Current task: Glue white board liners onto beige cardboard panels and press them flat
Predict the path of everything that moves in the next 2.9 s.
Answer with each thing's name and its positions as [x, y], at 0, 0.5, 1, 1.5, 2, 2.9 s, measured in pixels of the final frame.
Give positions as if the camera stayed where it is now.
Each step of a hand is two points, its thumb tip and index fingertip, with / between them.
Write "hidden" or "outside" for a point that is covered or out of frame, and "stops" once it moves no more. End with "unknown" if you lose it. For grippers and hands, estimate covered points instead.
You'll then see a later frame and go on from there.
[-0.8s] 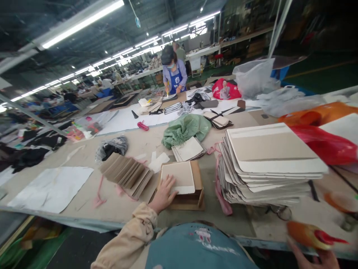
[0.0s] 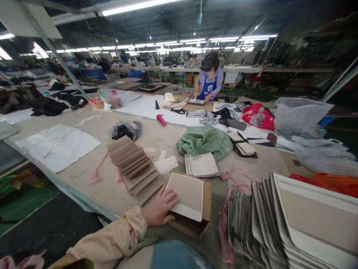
amber glue bottle with red nozzle: hidden [207, 212] [180, 187] [181, 187] [205, 200] [178, 186]
left hand: [173, 219]/[180, 200] [169, 211]/[178, 200] stops

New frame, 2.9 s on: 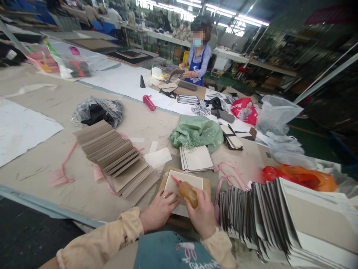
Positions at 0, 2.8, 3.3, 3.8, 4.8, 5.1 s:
amber glue bottle with red nozzle: [187, 192] hidden hidden hidden [266, 264] [266, 264]
white liner strip: [158, 158] hidden hidden [192, 193] [186, 189] [187, 179]
left hand: [172, 213]/[181, 202] [165, 156]/[163, 153] unknown

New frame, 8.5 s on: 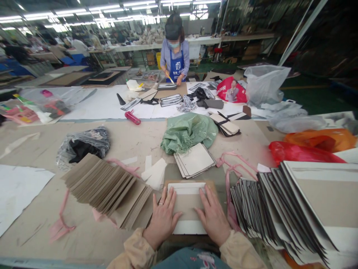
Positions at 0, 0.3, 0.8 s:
beige panel with white board backing: [187, 208] [190, 208] [194, 212]
left hand: [179, 211]/[177, 192] [178, 211]/[176, 192] [164, 197]/[162, 183]
right hand: [197, 206]/[200, 189] [205, 201]/[212, 186] [215, 206]/[212, 200]

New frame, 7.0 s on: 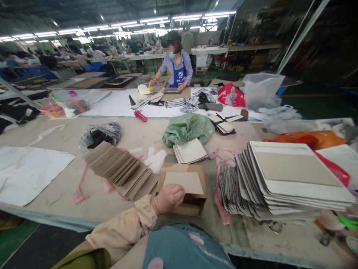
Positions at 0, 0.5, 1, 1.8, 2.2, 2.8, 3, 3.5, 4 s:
amber glue bottle with red nozzle: hidden [217, 214] [188, 202] [184, 194] [185, 183] [190, 178] [198, 181] [212, 187] [218, 202]
left hand: [182, 194]/[185, 194] [160, 194]/[165, 191] [158, 196]/[161, 191] stops

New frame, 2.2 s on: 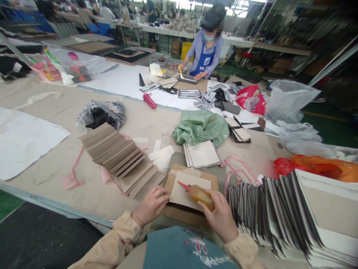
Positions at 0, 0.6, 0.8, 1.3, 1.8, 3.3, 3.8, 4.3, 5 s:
amber glue bottle with red nozzle: [200, 196] [206, 192] [215, 196] [230, 207] [237, 226] outside outside outside outside
left hand: [166, 200]/[171, 199] [166, 200]/[171, 198] [167, 200]/[171, 198] [168, 201]/[171, 198] [169, 202]/[171, 199] [189, 202]/[187, 204] [188, 213]/[194, 201] [192, 209]/[194, 201] [194, 211]/[194, 192]
right hand: [202, 202]/[205, 192] [209, 197]/[212, 188] [216, 202]/[221, 193] [232, 212]/[238, 205] [238, 233]/[244, 224] outside unknown

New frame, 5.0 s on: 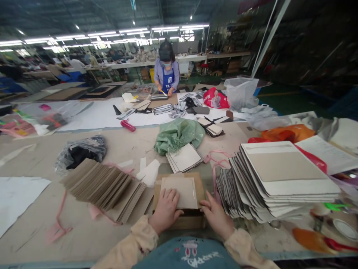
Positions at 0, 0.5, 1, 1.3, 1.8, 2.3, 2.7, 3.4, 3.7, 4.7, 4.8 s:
beige cardboard panel: [179, 193] [179, 193] [179, 193] [168, 176] [149, 179] [130, 182] [114, 185] [156, 184] [169, 185] [182, 195] [181, 195]
white board liner: [185, 158] [185, 158] [185, 158] [185, 158] [185, 157] [193, 138] [176, 197] [174, 210] stops
left hand: [183, 212]/[181, 194] [185, 211]/[181, 194] [181, 204]/[181, 193] [155, 184]/[161, 180] unknown
right hand: [203, 205]/[205, 190] [199, 209]/[208, 198] [203, 204]/[207, 193] [201, 175]/[204, 171] [198, 157]/[199, 157] [211, 135]/[211, 134] [165, 170]/[160, 167] [182, 188]/[182, 186] [186, 195]/[189, 193] [202, 197]/[203, 191] [201, 196]/[202, 191]

